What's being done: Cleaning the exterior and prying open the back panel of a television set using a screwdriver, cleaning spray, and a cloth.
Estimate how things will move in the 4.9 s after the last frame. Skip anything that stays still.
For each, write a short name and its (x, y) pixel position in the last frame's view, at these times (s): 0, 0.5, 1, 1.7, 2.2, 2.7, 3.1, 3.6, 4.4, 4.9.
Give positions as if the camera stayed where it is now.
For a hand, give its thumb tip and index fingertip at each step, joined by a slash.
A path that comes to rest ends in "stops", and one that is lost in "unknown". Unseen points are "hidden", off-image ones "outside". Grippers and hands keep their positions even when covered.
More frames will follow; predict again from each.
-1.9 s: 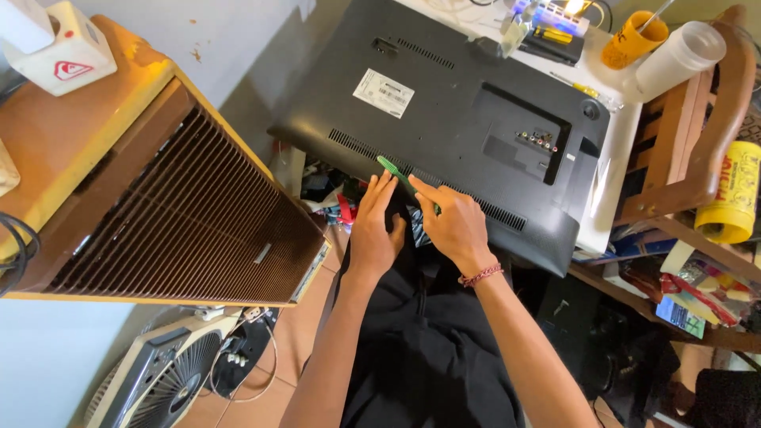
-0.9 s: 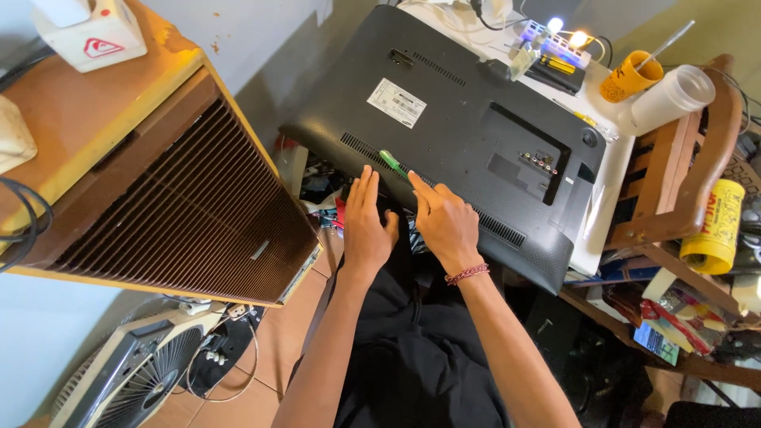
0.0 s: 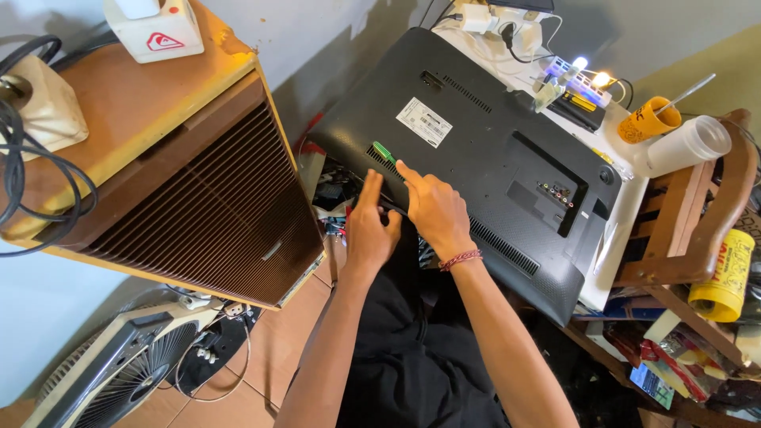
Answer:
green toothbrush: (398, 169) (392, 172) (400, 187) (421, 199) (438, 204) (453, 213) (449, 216) (458, 225) (490, 250) (490, 265)
left hand: (390, 215)/(380, 176) (377, 212)/(369, 171) (389, 222)/(378, 180) (405, 237)/(401, 189) (416, 244)/(421, 195) (420, 247)/(424, 200) (421, 249)/(429, 201) (422, 250)/(431, 203) (441, 256)/(453, 216) (457, 267)/(470, 231)
right hand: (410, 184)/(399, 169) (403, 189)/(389, 170) (408, 202)/(396, 182) (435, 217)/(424, 197) (451, 229)/(440, 208) (460, 231)/(451, 208) (461, 240)/(452, 218) (467, 242)/(457, 221) (488, 268)/(484, 244) (497, 284)/(489, 263)

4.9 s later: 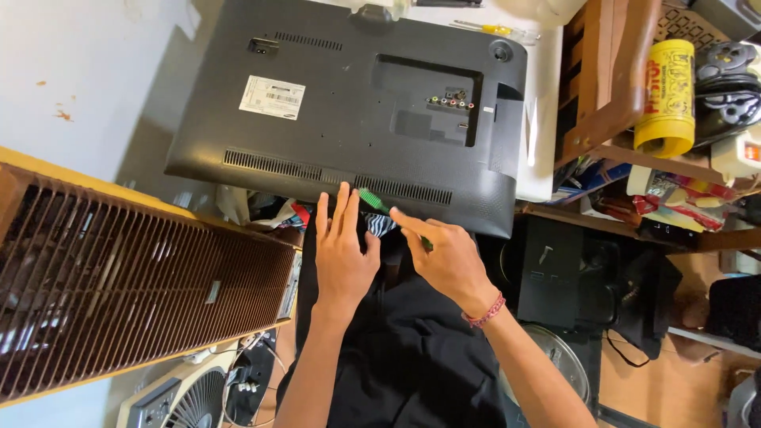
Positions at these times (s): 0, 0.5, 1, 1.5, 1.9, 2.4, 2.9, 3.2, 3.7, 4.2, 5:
green toothbrush: (394, 216) (415, 211) (454, 173) (472, 109) (485, 36) (492, 34) (503, 43) stops
yellow plastic tube container: (666, 97) (666, 97) (666, 97) (666, 97) (666, 97) (666, 97) (666, 97) (666, 97) (663, 95) (702, 82) (358, 85)
left hand: (364, 233)/(357, 192) (382, 218)/(380, 182) (425, 168)/(418, 134) (441, 143)/(428, 110) (443, 143)/(429, 107) (441, 143)/(429, 105) (443, 145)/(431, 108) (442, 146)/(430, 113) (438, 144)/(428, 117) (442, 146)/(430, 120) (363, 82)/(362, 91)
right hand: (409, 232)/(392, 215) (432, 230)/(414, 208) (470, 196)/(458, 170) (492, 136)/(481, 100) (512, 41)/(496, 26) (522, 40)/(506, 29) (557, 26)/(550, 4) (668, 72)/(673, 47) (648, 133)/(709, 111) (709, 121)/outside (385, 122)/(415, 95)

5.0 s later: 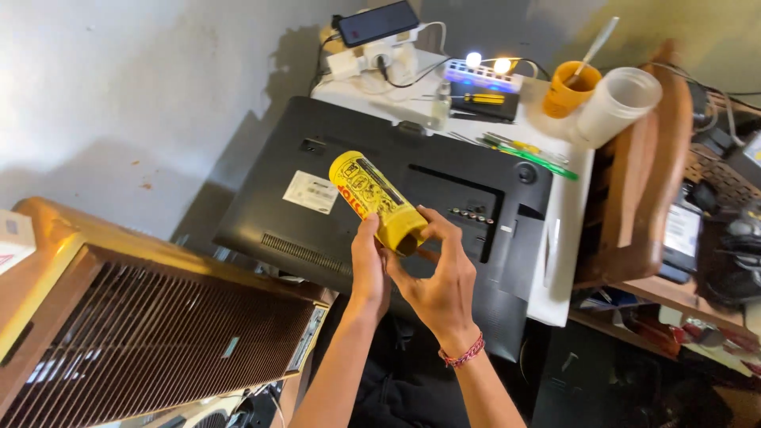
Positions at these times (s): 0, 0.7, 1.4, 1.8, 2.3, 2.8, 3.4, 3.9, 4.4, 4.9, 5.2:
yellow plastic tube container: (378, 202) (342, 188) (360, 155) (389, 110) (389, 100) (403, 92) (400, 84) stops
grey-brown cleaning cloth: hidden (364, 225) (400, 216) (413, 215) (418, 179) (420, 176) (414, 187) (361, 234) (367, 237) (347, 273) (335, 246)
left hand: (379, 208)/(382, 204) (343, 198)/(353, 193) (368, 169)/(360, 162) (398, 143)/(356, 124) (399, 109)/(364, 68) (418, 99)/(388, 50) (402, 178)/(399, 171) (296, 176)/(310, 212) (308, 198)/(300, 189) (327, 187)/(329, 189) (312, 180)/(297, 164)
right hand: (390, 251)/(419, 234) (367, 232)/(367, 233) (402, 223)/(395, 223) (435, 209)/(417, 191) (433, 177)/(423, 154) (442, 163)/(447, 158) (423, 175)/(448, 164) (427, 216)/(422, 213) (434, 229)/(427, 231) (322, 265)/(337, 219) (361, 225)/(352, 217)

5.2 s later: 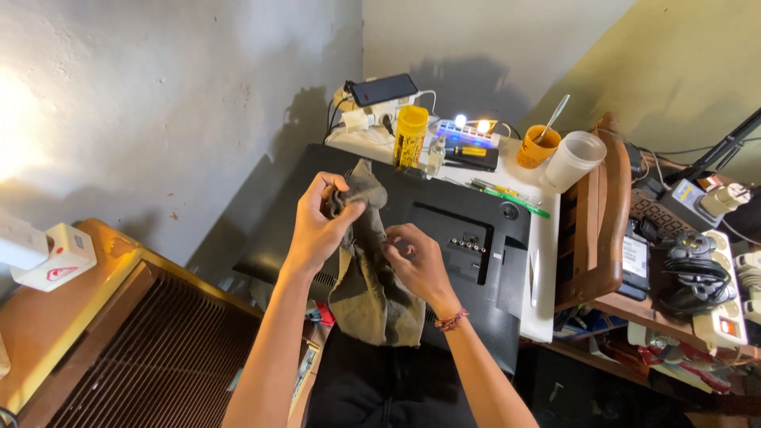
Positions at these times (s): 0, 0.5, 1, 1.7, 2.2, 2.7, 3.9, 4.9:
grey-brown cleaning cloth: (371, 262) (400, 227) (368, 212) (418, 246) (428, 249) (420, 240) (404, 246) (380, 213)
left hand: (359, 205)/(348, 192) (342, 139)/(345, 134) (274, 106)/(286, 102) (387, 214)/(415, 173) (383, 239)/(388, 219) (346, 229)/(342, 217) (407, 203)/(404, 198) (337, 143)/(331, 141)
right hand: (388, 246)/(381, 240) (435, 191)/(431, 183) (458, 234)/(457, 230) (420, 201)/(407, 204) (464, 237)/(447, 227) (503, 214)/(499, 217) (441, 222)/(425, 176) (433, 172)/(434, 153)

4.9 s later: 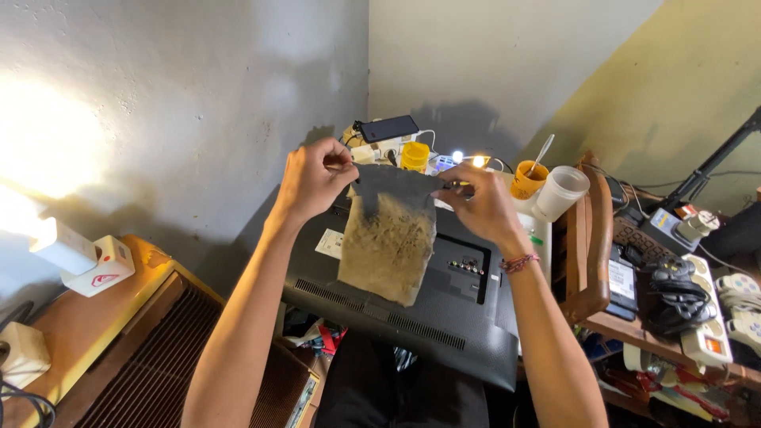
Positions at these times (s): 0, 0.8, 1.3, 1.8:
grey-brown cleaning cloth: (389, 232) (377, 223) (385, 252) (385, 250)
left hand: (354, 171)/(348, 169) (329, 162)/(346, 174) (413, 233)/(409, 212) (398, 216)/(392, 207)
right hand: (436, 197)/(436, 181) (434, 243)/(431, 234) (418, 206)/(406, 202) (421, 220)/(413, 201)

